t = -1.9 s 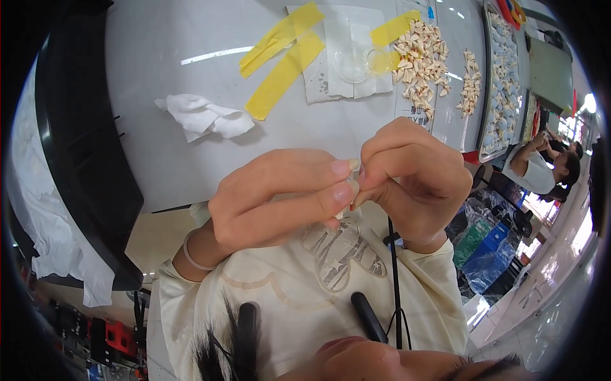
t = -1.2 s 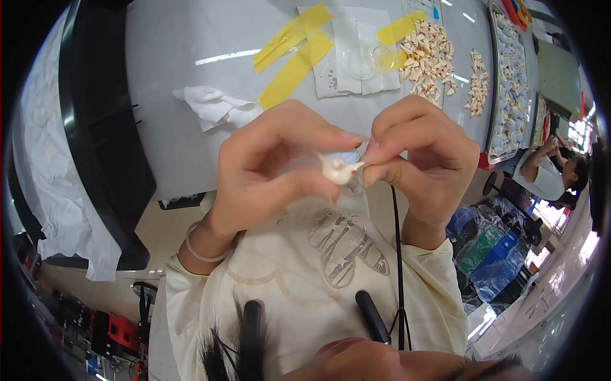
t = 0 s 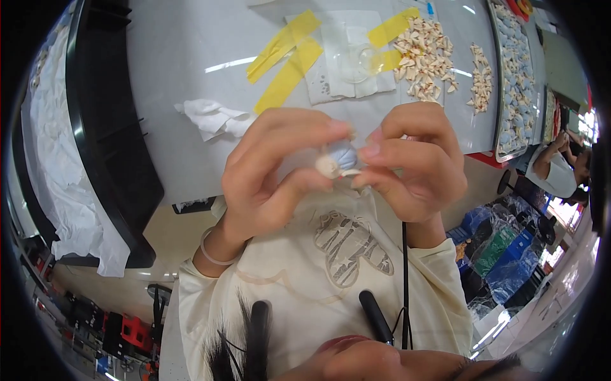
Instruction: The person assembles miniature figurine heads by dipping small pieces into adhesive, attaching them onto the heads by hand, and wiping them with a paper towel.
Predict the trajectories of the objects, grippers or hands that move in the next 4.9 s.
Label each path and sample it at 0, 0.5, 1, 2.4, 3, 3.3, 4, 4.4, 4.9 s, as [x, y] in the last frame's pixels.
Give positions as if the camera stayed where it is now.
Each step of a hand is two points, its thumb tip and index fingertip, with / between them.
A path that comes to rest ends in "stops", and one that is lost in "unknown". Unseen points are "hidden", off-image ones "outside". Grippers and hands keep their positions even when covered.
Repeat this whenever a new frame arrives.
blue and cream figurine head: [337, 161] [520, 102] hidden hidden hidden hidden hidden hidden hidden
blue and cream figurine head: hidden hidden hidden hidden hidden hidden [319, 241] [311, 157] [324, 158]
small cream ear piece: hidden hidden hidden hidden hidden [488, 112] [465, 136] [399, 69] [365, 69]
left hand: [333, 181]/[339, 140] [354, 172]/[349, 104] [302, 225]/[315, 208] [62, 64]/[72, 29] unknown
right hand: [359, 172]/[366, 152] [522, 107]/[530, 94] [525, 104]/[528, 94] [501, 104]/[500, 98] [496, 102]/[499, 95] [490, 119]/[496, 112] [457, 139]/[475, 132] [411, 71]/[415, 60] [384, 60]/[386, 49]

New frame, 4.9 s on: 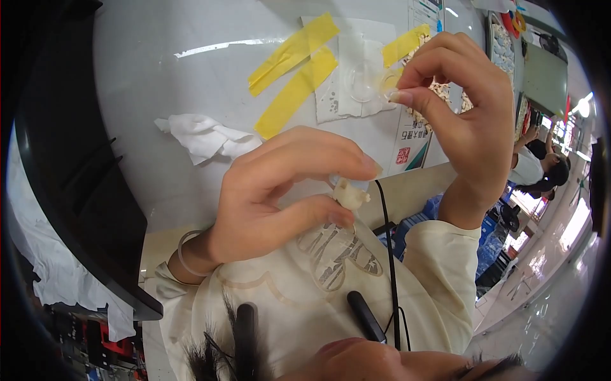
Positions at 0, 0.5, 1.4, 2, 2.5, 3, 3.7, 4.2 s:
blue and cream figurine head: [350, 191] [346, 189] [343, 224] [338, 213] [345, 211] [348, 206] [356, 184] [361, 188]
small cream ear piece: [391, 94] [396, 80] [376, 151] [358, 202] [361, 203] [364, 200] [373, 183] [377, 187]
left hand: [344, 231]/[358, 175] [339, 221]/[360, 167] [339, 226]/[346, 211] [333, 228]/[341, 194] [340, 226]/[349, 187] [346, 227]/[350, 186] [354, 209]/[359, 156] [354, 217]/[358, 160]
right hand: [412, 89]/[420, 81] [418, 88]/[430, 82] [355, 199]/[383, 198] [361, 201]/[376, 190] [374, 199]/[385, 189] [375, 194]/[389, 193] [454, 113]/[457, 107] [466, 128]/[471, 124]

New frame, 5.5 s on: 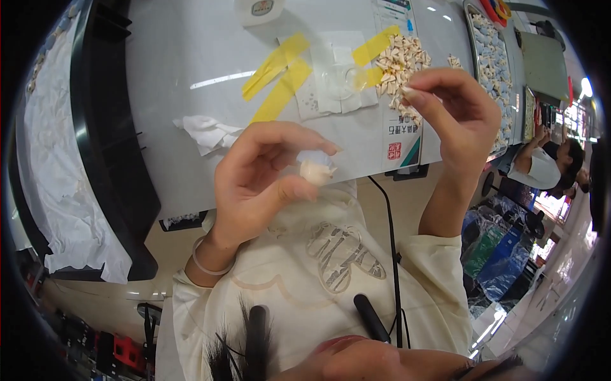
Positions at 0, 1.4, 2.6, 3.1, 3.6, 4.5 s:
blue and cream figurine head: [316, 168] [316, 174] [312, 171] [319, 172] [324, 174] [329, 167]
small cream ear piece: [406, 90] [336, 176] [331, 168] [332, 172] [337, 175] hidden
left hand: [309, 192]/[318, 140] [315, 203]/[315, 152] [313, 198]/[314, 152] [311, 182]/[318, 148] [319, 183]/[325, 152] [312, 183]/[324, 133]
right hand: [414, 93]/[418, 81] [341, 186]/[351, 162] [319, 185]/[349, 164] [327, 175]/[348, 153] [331, 173]/[349, 159] [322, 187]/[326, 153]

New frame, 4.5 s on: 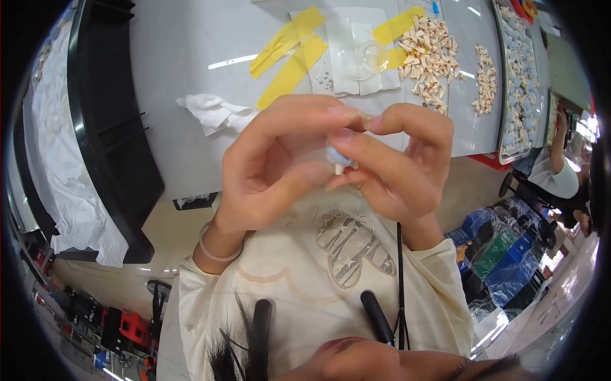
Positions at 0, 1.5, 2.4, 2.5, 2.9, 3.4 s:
right hand: [333, 176]/[337, 138] [490, 82]/[491, 72] [526, 99]/[525, 91] [523, 97]/[521, 88] [505, 99]/[511, 92] [442, 66]/[444, 48]

